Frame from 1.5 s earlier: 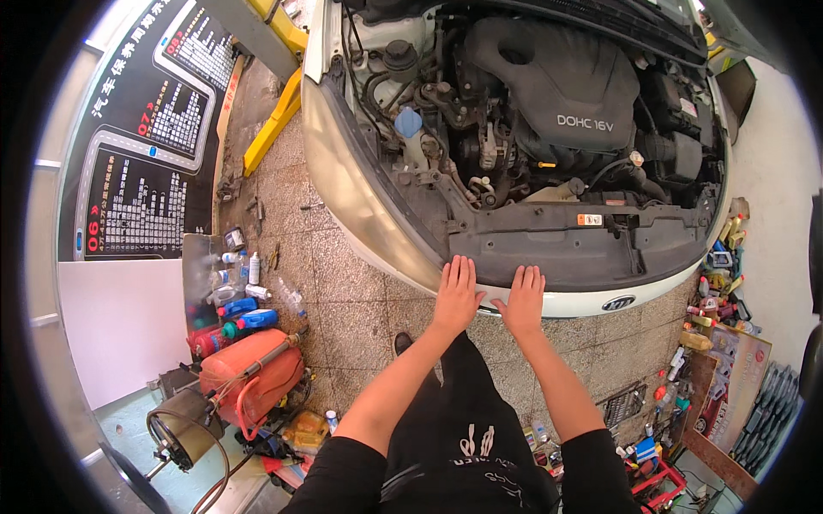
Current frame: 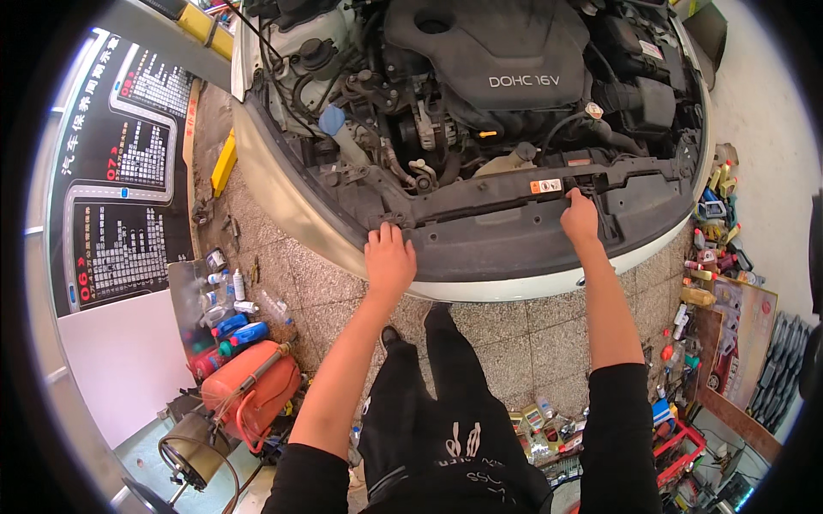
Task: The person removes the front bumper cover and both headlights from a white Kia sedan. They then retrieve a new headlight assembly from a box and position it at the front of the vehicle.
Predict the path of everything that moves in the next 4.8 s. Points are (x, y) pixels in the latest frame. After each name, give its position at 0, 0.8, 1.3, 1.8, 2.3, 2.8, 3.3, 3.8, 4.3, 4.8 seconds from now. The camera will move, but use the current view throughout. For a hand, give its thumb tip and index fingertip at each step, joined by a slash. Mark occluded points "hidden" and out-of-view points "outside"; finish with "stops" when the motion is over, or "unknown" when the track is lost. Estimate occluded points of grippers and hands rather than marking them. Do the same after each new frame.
white front bumper cover: (534, 280) (516, 286) (485, 284) (333, 251) (322, 247) (344, 251) (331, 249) (330, 248) (327, 251) (329, 255)
left hand: (405, 244)/(396, 230) (416, 248)/(406, 244) (386, 248)/(384, 230) (269, 205)/(269, 190) (266, 197)/(268, 190) (259, 180)/(256, 172) (266, 159)/(274, 157) (260, 166)/(266, 168) (261, 162)/(267, 160) (260, 161)/(266, 158)
right hand: (571, 206)/(570, 198) (554, 206)/(553, 195) (439, 222)/(452, 237) (444, 225)/(454, 242) (439, 223)/(448, 242) (445, 221)/(454, 238) (455, 221)/(464, 241) (455, 224)/(463, 244) (443, 221)/(452, 241) (442, 221)/(453, 241)

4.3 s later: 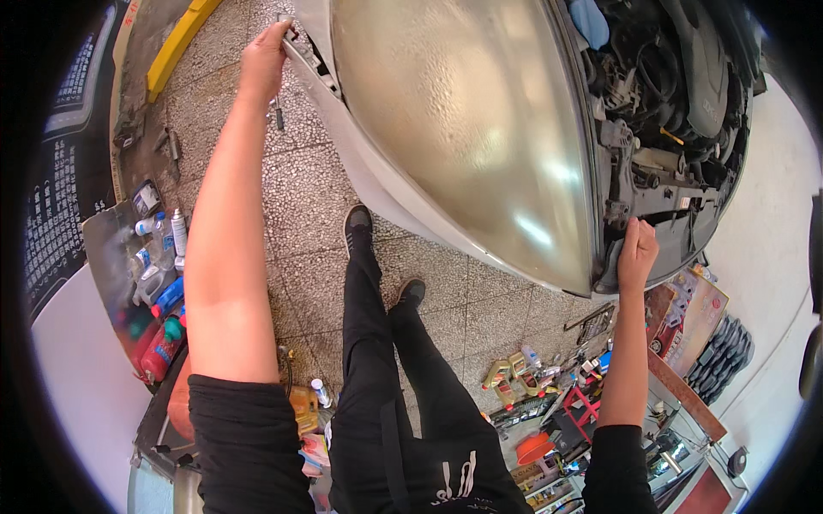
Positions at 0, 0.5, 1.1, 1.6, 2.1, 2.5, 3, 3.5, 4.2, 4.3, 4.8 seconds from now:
white front bumper cover: (386, 199) (383, 202) (398, 192) (410, 221) (537, 251) stops
left hand: (280, 24)/(289, 24) (274, 23)/(284, 21) (293, 22)/(298, 19) (277, 35)/(283, 37) (250, 296)/(245, 283) (275, 267)/(281, 246) (360, 256)/(382, 250) (569, 217)/(614, 214) (567, 217)/(606, 217) stops
right hand: (635, 218)/(635, 243) (634, 219)/(633, 242) (641, 222)/(636, 229) (648, 269)/(651, 260) (454, 382)/(456, 376) (363, 406)/(360, 406) (328, 330)/(327, 330) (248, 251)/(246, 248) (271, 234)/(270, 227) (292, 228)/(292, 220) (271, 242)/(268, 235)

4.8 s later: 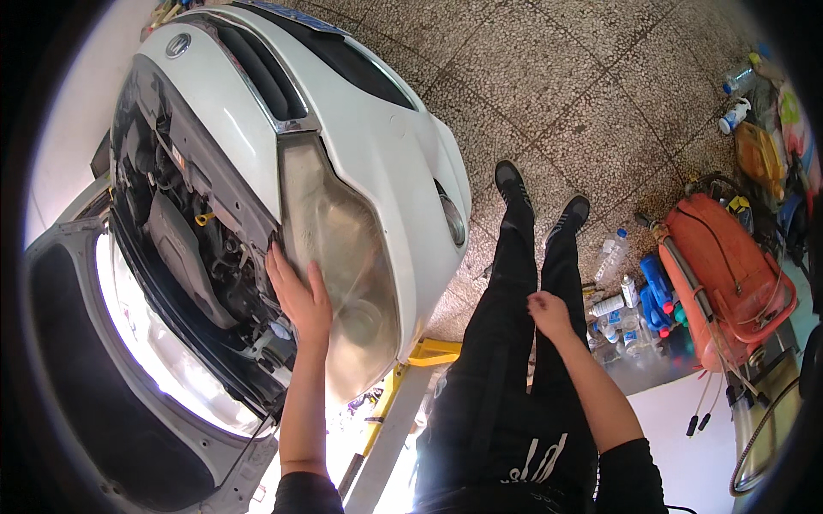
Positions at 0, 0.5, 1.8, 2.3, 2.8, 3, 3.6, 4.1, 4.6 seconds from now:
white front bumper cover: (354, 122) (354, 122) (354, 122) (354, 122) (455, 224) (440, 212) (418, 210) (417, 186) (423, 205)
left hand: (311, 264)/(275, 245) (316, 262)/(277, 244) (419, 353)/(404, 351) (419, 358)/(406, 353) (409, 360)/(406, 359) (401, 360)/(401, 361) (389, 344)/(394, 351) (388, 343)/(395, 353) (390, 353)/(401, 359)
right hand: (531, 301)/(530, 301) (581, 305)/(582, 306) (548, 311)/(550, 311) (519, 233)/(519, 235) (464, 155)/(456, 155) (454, 149)/(443, 153) (460, 136)/(449, 142) (453, 136)/(436, 149) (456, 139)/(444, 146)

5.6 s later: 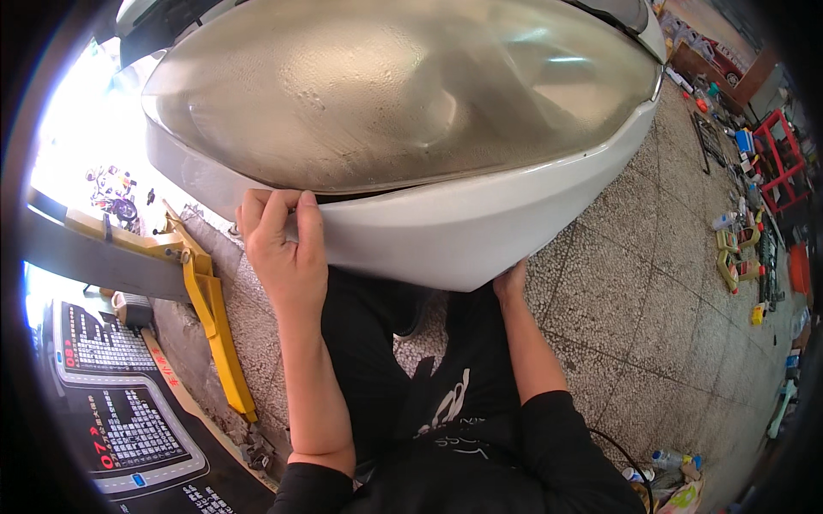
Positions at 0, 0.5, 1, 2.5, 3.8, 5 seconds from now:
white front bumper cover: (476, 225) (477, 223) (528, 217) (542, 216) (575, 231) (485, 274)
left hand: (309, 198)/(304, 204) (306, 199)/(303, 206) (306, 199)/(303, 204) (339, 202)/(337, 201) (383, 249)/(380, 237) (364, 289)/(341, 263)
right hand: (526, 249)/(511, 240) (568, 245)/(574, 241) (347, 228)/(356, 207) (354, 215)/(359, 209) (392, 253)/(412, 231) (491, 323)/(497, 292)

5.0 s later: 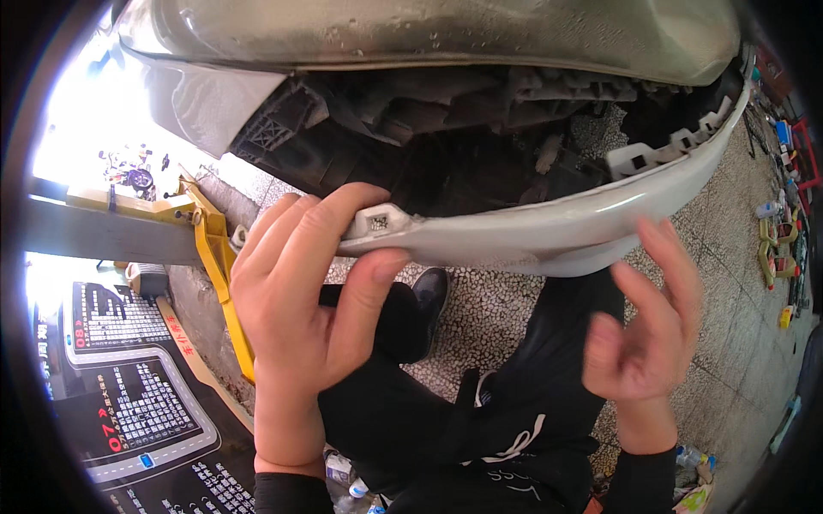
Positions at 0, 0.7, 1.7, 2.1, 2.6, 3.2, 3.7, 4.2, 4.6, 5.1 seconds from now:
white front bumper cover: (553, 234) (534, 149) (555, 144) (603, 232) hidden hidden hidden hidden hidden hidden
yellowed headlight assembly: (437, 32) (437, 32) (437, 32) (437, 32) (437, 32) (438, 39) (455, 96) (476, 107) outside outside
left hand: (409, 248)/(369, 202) (286, 199)/(287, 174) (305, 191)/(307, 183) (373, 244)/(363, 206) (361, 238)/(370, 214) (305, 213)/(346, 169) (290, 233)/(335, 216) (308, 191)/(389, 196) unknown
right hand: (598, 307)/(619, 261) (554, 310)/(555, 304) (516, 317)/(522, 310) (528, 311)/(525, 302) (522, 405)/(525, 409) outside outside outside outside outside

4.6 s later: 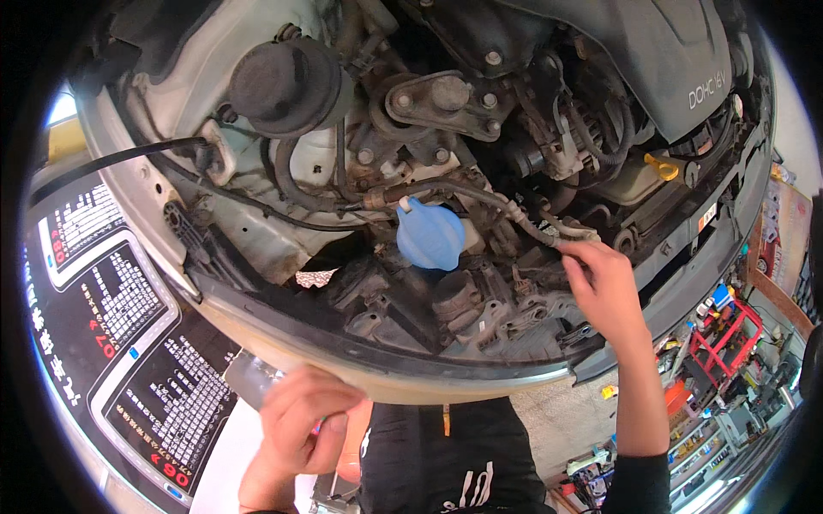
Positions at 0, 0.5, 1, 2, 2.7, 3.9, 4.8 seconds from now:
left hand: (348, 414)/(356, 401) (369, 356)/(368, 332) (351, 360)/(353, 338) (345, 355)/(351, 335) (345, 356)/(349, 338) (356, 342)/(369, 331) (502, 333)/(508, 300)
right hand: (572, 264)/(568, 253) (568, 246)/(551, 240) (576, 228)/(566, 226) (591, 263)/(597, 282) (589, 265)/(592, 280) (532, 304)/(547, 289) (537, 297)/(536, 286)

